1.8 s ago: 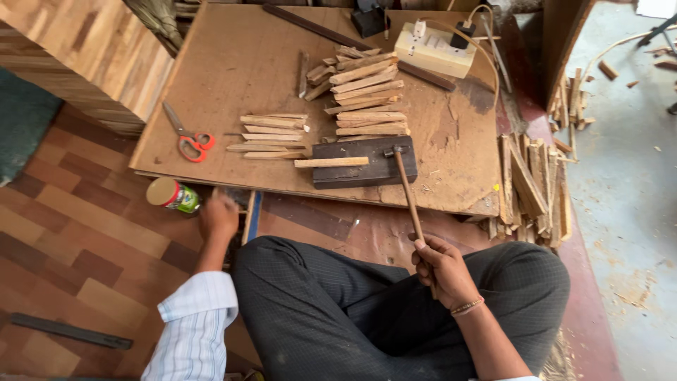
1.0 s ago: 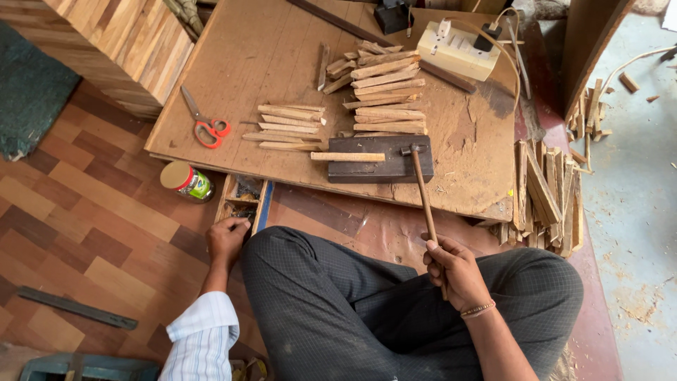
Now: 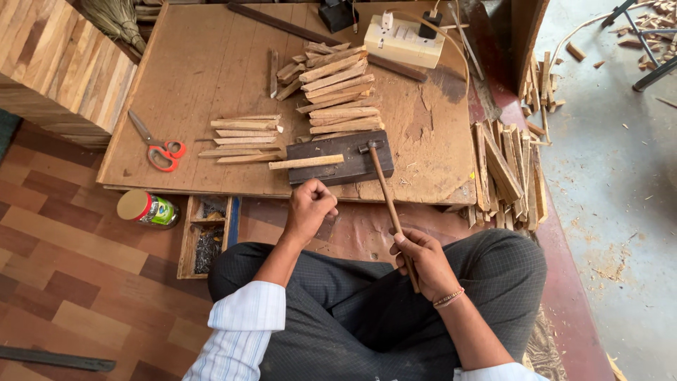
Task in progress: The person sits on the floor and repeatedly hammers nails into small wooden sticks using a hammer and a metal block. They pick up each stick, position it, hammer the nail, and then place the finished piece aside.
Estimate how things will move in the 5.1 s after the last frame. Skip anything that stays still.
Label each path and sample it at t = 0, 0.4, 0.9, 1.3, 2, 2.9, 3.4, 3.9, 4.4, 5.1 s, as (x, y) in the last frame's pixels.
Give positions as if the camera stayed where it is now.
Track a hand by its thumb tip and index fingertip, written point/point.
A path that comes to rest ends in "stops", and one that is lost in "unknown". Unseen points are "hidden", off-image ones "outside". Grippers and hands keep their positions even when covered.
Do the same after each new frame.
wooden-handled hammer: (389, 205) (388, 203) (382, 197) (380, 194) (363, 194) (370, 194) (373, 191) (369, 183) (374, 202) (373, 208)
pale wooden stick: (307, 162) (306, 161) (304, 160) (305, 159) (303, 160) (305, 162) (327, 106) (331, 101) stops
left hand: (332, 197)/(328, 198) (332, 163)/(334, 159) (331, 152)/(333, 149) (331, 153)/(333, 152) (328, 153)/(329, 153) (327, 156)/(329, 146) (338, 108)/(348, 97) (240, 118)/(245, 104) (294, 163)/(302, 148) (211, 250)/(217, 242)
right hand: (398, 235)/(389, 233) (396, 234)/(387, 232) (391, 228)/(382, 227) (388, 230)/(383, 225) (377, 234)/(381, 220) (382, 236)/(387, 223) (382, 232)/(379, 226) (378, 222)/(374, 218) (381, 236)/(373, 234) (380, 241)/(372, 238)

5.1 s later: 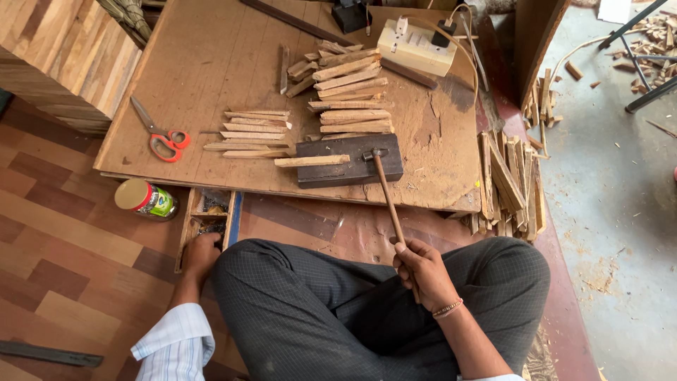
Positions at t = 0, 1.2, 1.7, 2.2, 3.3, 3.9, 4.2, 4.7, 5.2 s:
wooden-handled hammer: (392, 212) (396, 211) (395, 204) (386, 191) (384, 189) (383, 199) (384, 198) (401, 204) (398, 211)
pale wooden stick: (312, 161) (315, 160) (316, 155) (312, 157) (310, 160) (310, 161) (311, 161) (357, 116) (357, 116)
left hand: (219, 246)/(225, 238) (343, 148)/(346, 149) (345, 149)/(346, 146) (346, 153)/(346, 152) (345, 157)/(342, 152) (341, 159)/(340, 153) (342, 161)/(341, 156) (342, 144)/(341, 137) (291, 155)/(286, 162)
right hand: (398, 245)/(389, 242) (400, 245)/(393, 243) (401, 238)/(392, 237) (401, 231)/(404, 219) (399, 234)/(403, 219) (395, 234)/(399, 220) (395, 236)/(399, 221) (405, 244)/(406, 233) (404, 245)/(396, 241)

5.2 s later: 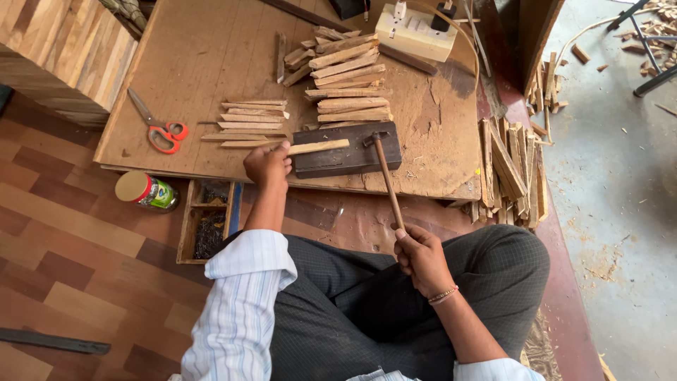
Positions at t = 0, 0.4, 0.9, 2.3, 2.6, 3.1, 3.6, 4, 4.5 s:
wooden-handled hammer: (392, 197) (392, 196) (388, 195) (394, 192) (391, 190) (376, 181) (379, 173) (376, 184) (372, 172)
left hand: (286, 143)/(281, 150) (249, 161)/(242, 163) (220, 234)/(219, 232) (336, 133)/(338, 132) (337, 131)/(338, 130) (336, 138)/(336, 134) (334, 137)/(336, 136) (331, 142)/(332, 139) (330, 142)/(329, 141)
right hand: (398, 231)/(390, 227) (398, 229)/(390, 228) (394, 228)/(385, 227) (398, 224)/(389, 223) (397, 222)/(388, 224) (391, 213)/(396, 198) stops

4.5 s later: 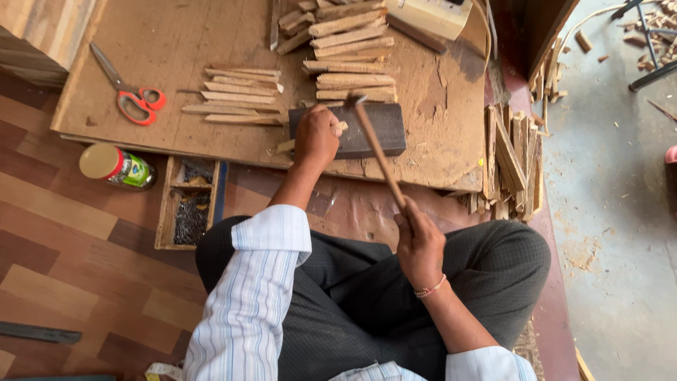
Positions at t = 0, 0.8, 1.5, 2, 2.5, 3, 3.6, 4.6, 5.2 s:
wooden-handled hammer: (386, 168) (403, 177) (397, 159) (391, 156) (405, 189) (402, 188) (403, 192) (405, 182) (401, 174)
reddish-brown wooden stick: hidden hidden hidden (256, 49) (325, 127) (325, 132) (325, 132) (321, 123) (317, 125)
left hand: (336, 128)/(334, 127) (339, 133)/(340, 128) (298, 42)/(305, 28) (263, 51)/(274, 49) (324, 128)/(325, 110) (219, 223)/(215, 205) (197, 191)/(201, 199) (354, 118)/(355, 115) (355, 124)/(355, 121)
right hand: (400, 215)/(405, 199) (407, 225)/(412, 213) (405, 203)/(396, 199) (398, 197)/(388, 194) (409, 222)/(396, 217) (404, 227)/(396, 224) (405, 229)/(396, 226) (405, 220)/(396, 218) (410, 220)/(413, 205)

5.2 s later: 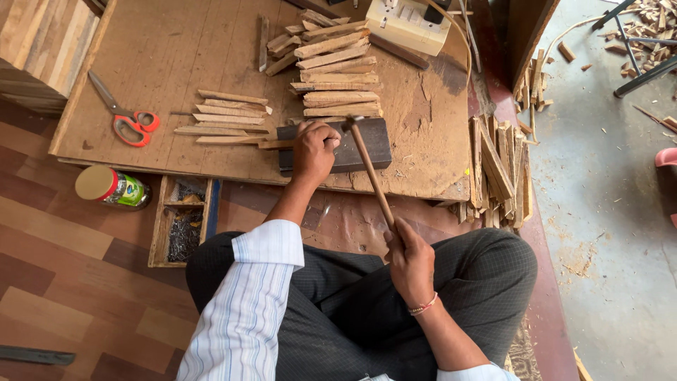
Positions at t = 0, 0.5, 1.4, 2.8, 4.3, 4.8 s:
wooden-handled hammer: (378, 187) (373, 193) (370, 184) (379, 208) (376, 206) (374, 211)
reddish-brown wooden stick: (298, 143) (296, 144) (295, 149) (294, 157) stops
left hand: (334, 141)/(334, 138) (332, 141)/(332, 139) (328, 145)/(328, 140) (243, 159)/(240, 161) unknown
right hand: (388, 232)/(392, 218) (386, 232)/(391, 216) (384, 232)/(388, 216) (386, 242)/(375, 238) (380, 244)/(372, 241) (378, 244)/(370, 241)

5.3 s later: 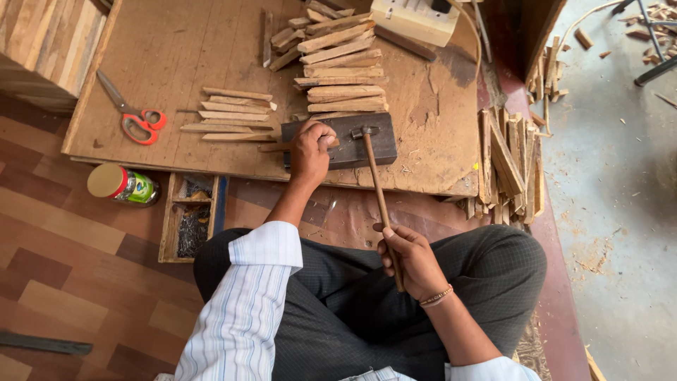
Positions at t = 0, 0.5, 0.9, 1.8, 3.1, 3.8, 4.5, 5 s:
wooden-handled hammer: (381, 198) (378, 187) (368, 189) (368, 189) (411, 154) (384, 162) (384, 171) (380, 177)
reddish-brown wooden stick: (298, 145) (298, 145) (299, 144) (302, 145) (345, 57) stops
pale wooden stick: (237, 93) (237, 93) (237, 93) (237, 93) (264, 71) (303, 120) (301, 126) (301, 126)
left hand: (329, 137)/(330, 135) (331, 140)/(331, 140) (328, 141)/(327, 142) (321, 147)/(323, 144) (270, 75)/(278, 57) (311, 114)/(318, 112) (203, 222)/(207, 212) (194, 212)/(195, 210)
right hand: (389, 229)/(374, 228) (388, 233)/(380, 229) (387, 236)/(391, 220) (383, 238)/(386, 223) (422, 188)/(406, 191) (396, 195)/(381, 198) (394, 205)/(381, 207) (389, 213)/(377, 213)

